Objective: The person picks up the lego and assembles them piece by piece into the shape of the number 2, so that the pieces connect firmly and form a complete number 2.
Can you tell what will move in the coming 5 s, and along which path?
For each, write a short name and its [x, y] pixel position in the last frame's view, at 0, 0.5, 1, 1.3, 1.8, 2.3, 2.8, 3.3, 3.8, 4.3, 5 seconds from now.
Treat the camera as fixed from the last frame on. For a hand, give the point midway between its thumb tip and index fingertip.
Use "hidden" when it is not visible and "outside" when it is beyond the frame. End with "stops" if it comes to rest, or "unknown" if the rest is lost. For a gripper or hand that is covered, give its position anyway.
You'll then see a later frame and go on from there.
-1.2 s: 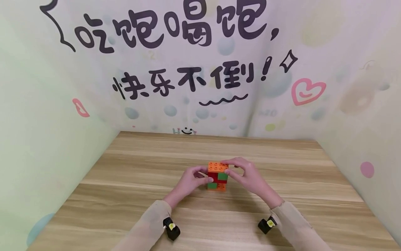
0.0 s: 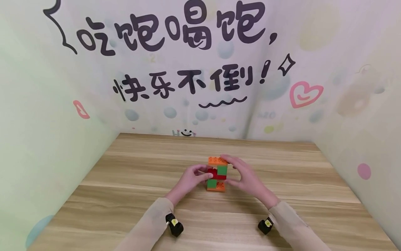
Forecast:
left hand: [212, 172] [212, 169] [210, 170] [210, 173] [210, 174] [210, 174] [211, 174] [211, 177] [212, 179] stops

